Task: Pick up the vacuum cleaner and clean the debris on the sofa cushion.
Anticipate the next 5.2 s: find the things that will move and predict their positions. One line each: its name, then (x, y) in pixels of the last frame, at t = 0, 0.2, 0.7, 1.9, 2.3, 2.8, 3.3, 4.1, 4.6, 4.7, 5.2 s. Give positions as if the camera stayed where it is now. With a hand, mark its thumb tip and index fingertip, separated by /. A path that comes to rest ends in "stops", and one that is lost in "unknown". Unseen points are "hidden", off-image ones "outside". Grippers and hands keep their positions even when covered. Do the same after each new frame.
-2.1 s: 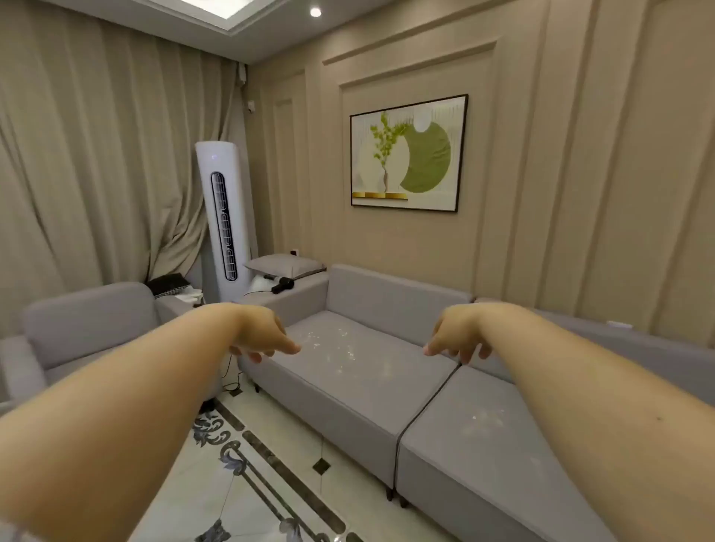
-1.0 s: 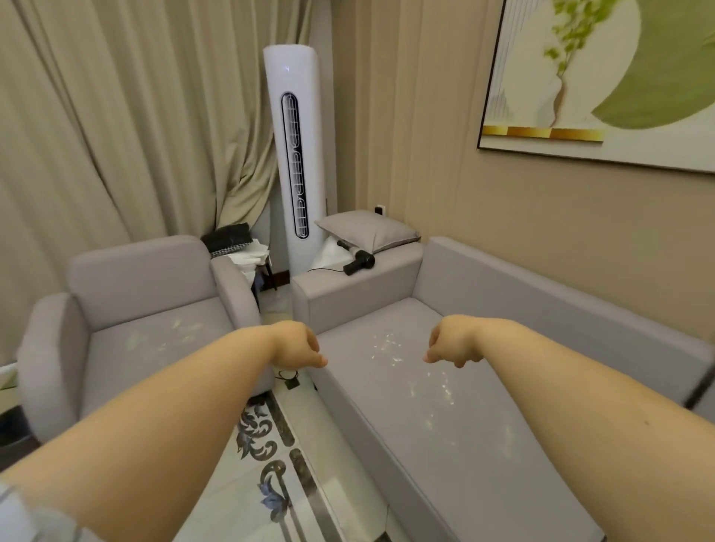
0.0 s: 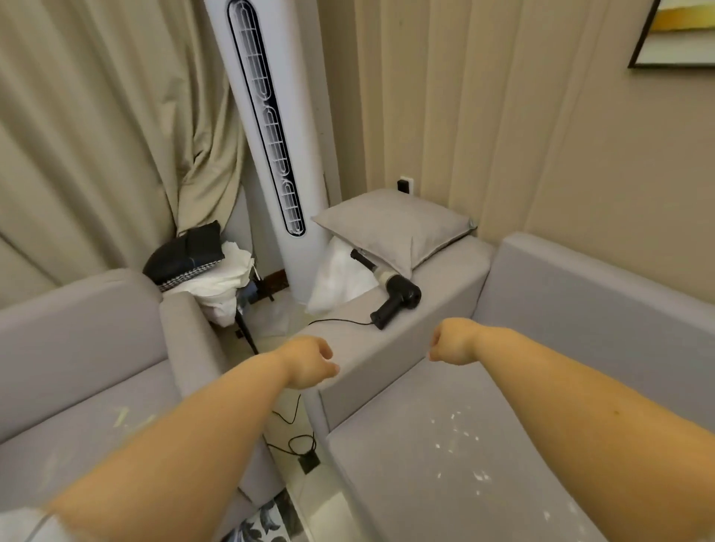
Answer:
black corded handheld vacuum cleaner: (399, 289) (399, 289) (400, 290) (411, 332) (412, 401) (423, 472) outside outside (525, 520) (528, 515) (539, 456)
left hand: (339, 368)/(329, 354) (339, 325)/(334, 318) (348, 297)/(347, 295) (365, 348)/(357, 298) (377, 439)/(377, 388) (325, 528)/(330, 437) outside outside (490, 477)/(486, 477) (497, 472)/(493, 474) (529, 422)/(520, 419)
right hand: (427, 354)/(437, 351) (401, 320)/(408, 322) (378, 296)/(389, 306) (392, 370)/(405, 351) (394, 478)/(400, 447) outside outside outside outside outside (525, 492)/(534, 473)

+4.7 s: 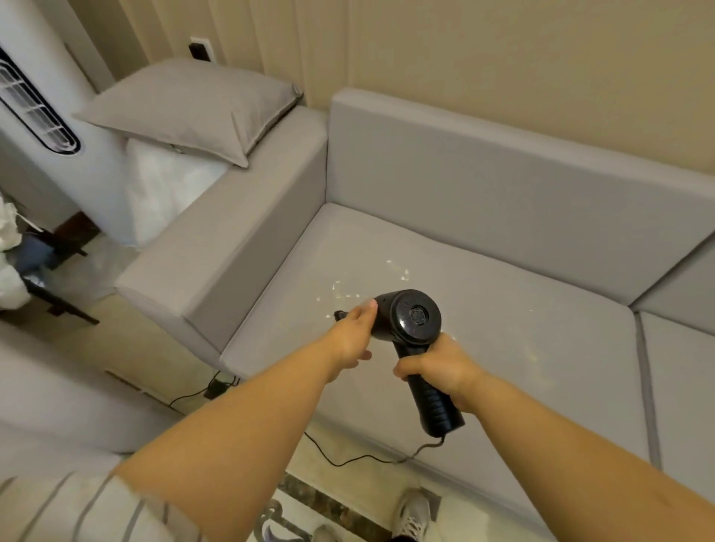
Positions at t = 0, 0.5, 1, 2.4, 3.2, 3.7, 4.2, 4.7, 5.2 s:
black corded handheld vacuum cleaner: (406, 323) (412, 269) (391, 242) (377, 246) (378, 243) (373, 242) (373, 255) (366, 264) (337, 270)
left hand: (375, 298)/(373, 304) (390, 248)/(383, 252) (375, 226)/(369, 231) (372, 233)/(361, 236) (373, 231)/(361, 231) (368, 232)/(355, 231) (367, 244)/(354, 244) (360, 253)/(349, 255) (330, 259)/(320, 259)
right hand: (397, 375)/(400, 357) (400, 304)/(403, 288) (369, 276)/(387, 262) (363, 276)/(374, 268) (365, 270)/(375, 261) (358, 268)/(366, 263) (357, 282)/(364, 279) (352, 291)/(359, 289) (324, 300)/(332, 294)

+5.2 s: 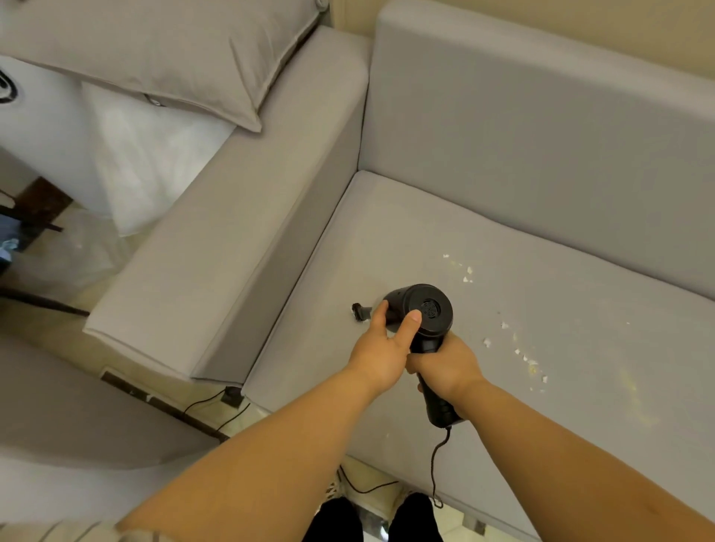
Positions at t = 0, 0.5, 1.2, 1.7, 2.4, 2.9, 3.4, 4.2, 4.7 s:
black corded handheld vacuum cleaner: (420, 316) (432, 333) (478, 384) (395, 393) (460, 359) (484, 370) (487, 361) (490, 344) (511, 331)
left hand: (416, 309)/(388, 294) (427, 327)/(400, 310) (480, 387)/(434, 361) (390, 397)/(353, 375) (457, 357)/(422, 333) (483, 367)/(444, 343) (488, 359)/(447, 335) (491, 340)/(452, 319) (511, 328)/(469, 305)
right hand: (404, 367)/(409, 348) (415, 390)/(419, 367) (469, 450)/(461, 415) (389, 452)/(387, 420) (438, 411)/(441, 383) (471, 428)/(469, 403) (472, 414)/(469, 391) (473, 395)/(470, 371) (492, 379)/(489, 357)

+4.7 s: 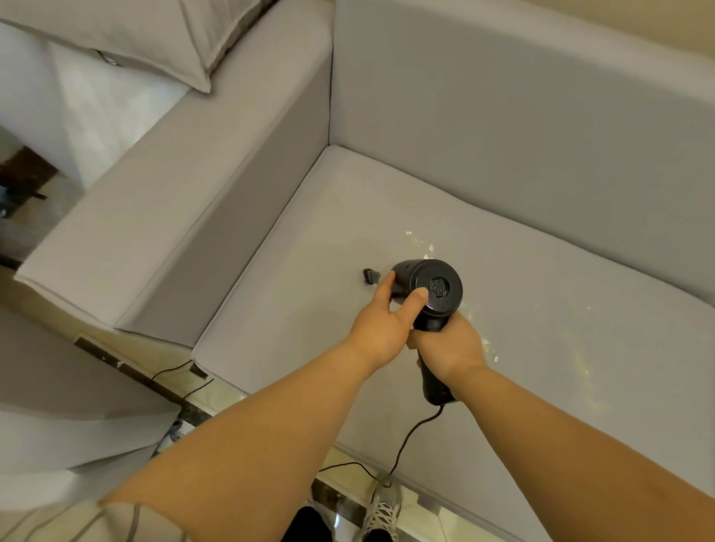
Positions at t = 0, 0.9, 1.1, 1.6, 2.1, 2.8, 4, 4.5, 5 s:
black corded handheld vacuum cleaner: (428, 294) (423, 374) (430, 397) (402, 405) (421, 467) (437, 524) (487, 515) (431, 413) (445, 428)
left hand: (420, 288)/(391, 268) (423, 375)/(387, 347) (430, 400)/(393, 368) (396, 409)/(365, 375) (412, 475)/(382, 429) (439, 540)/(393, 486) (486, 529)/(434, 477) (426, 418)/(392, 383) (441, 431)/(406, 390)
right hand: (404, 341)/(411, 322) (409, 433)/(412, 405) (414, 461)/(416, 430) (381, 467)/(390, 431) outside/(409, 499) outside outside (413, 479)/(418, 434) (425, 494)/(430, 463)

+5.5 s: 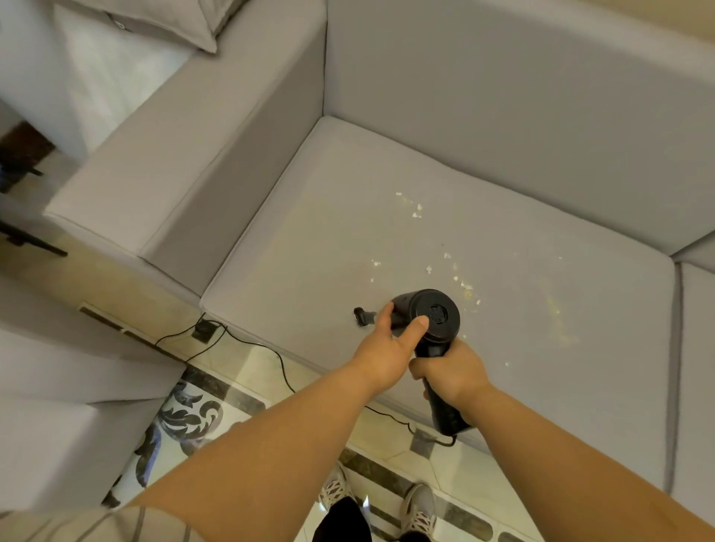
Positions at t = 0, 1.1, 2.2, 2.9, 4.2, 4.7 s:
black corded handheld vacuum cleaner: (426, 322) (454, 247) (447, 281) (470, 351) (481, 342) (487, 346)
left hand: (424, 315)/(397, 297) (452, 237)/(425, 229) (443, 274)/(415, 257) (467, 347)/(434, 321) (486, 345)/(444, 319) (496, 345)/(451, 323)
right hand: (407, 372)/(414, 356) (436, 292)/(438, 282) (432, 326)/(433, 311) (454, 405)/(454, 379) (472, 393)/(473, 369) (482, 396)/(484, 376)

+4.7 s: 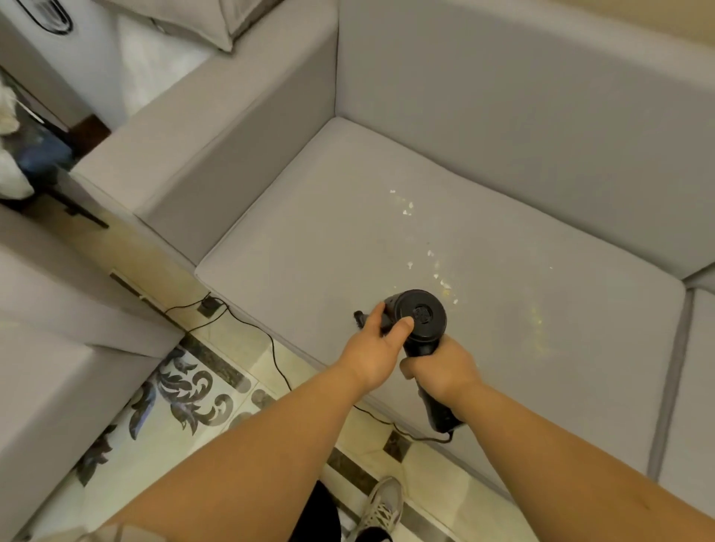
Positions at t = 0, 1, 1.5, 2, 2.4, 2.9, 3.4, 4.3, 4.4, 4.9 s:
black corded handheld vacuum cleaner: (413, 321) (419, 164) (419, 164) (431, 182) (408, 164) (416, 176) (449, 174) (461, 170) (457, 173) (466, 195)
left hand: (412, 315)/(385, 297) (414, 150)/(399, 142) (411, 148)/(401, 146) (425, 163)/(414, 162) (403, 150)/(390, 144) (413, 165)/(399, 161) (445, 163)/(430, 156) (458, 156)/(442, 152) (456, 160)/(439, 158) (463, 181)/(445, 181)
right hand: (402, 369)/(411, 352) (390, 197)/(403, 193) (391, 196)/(404, 193) (407, 217)/(418, 215) (383, 193)/(393, 190) (392, 204)/(401, 203) (420, 201)/(430, 201) (435, 203)/(440, 199) (429, 202)/(436, 200) (440, 227)/(446, 228)

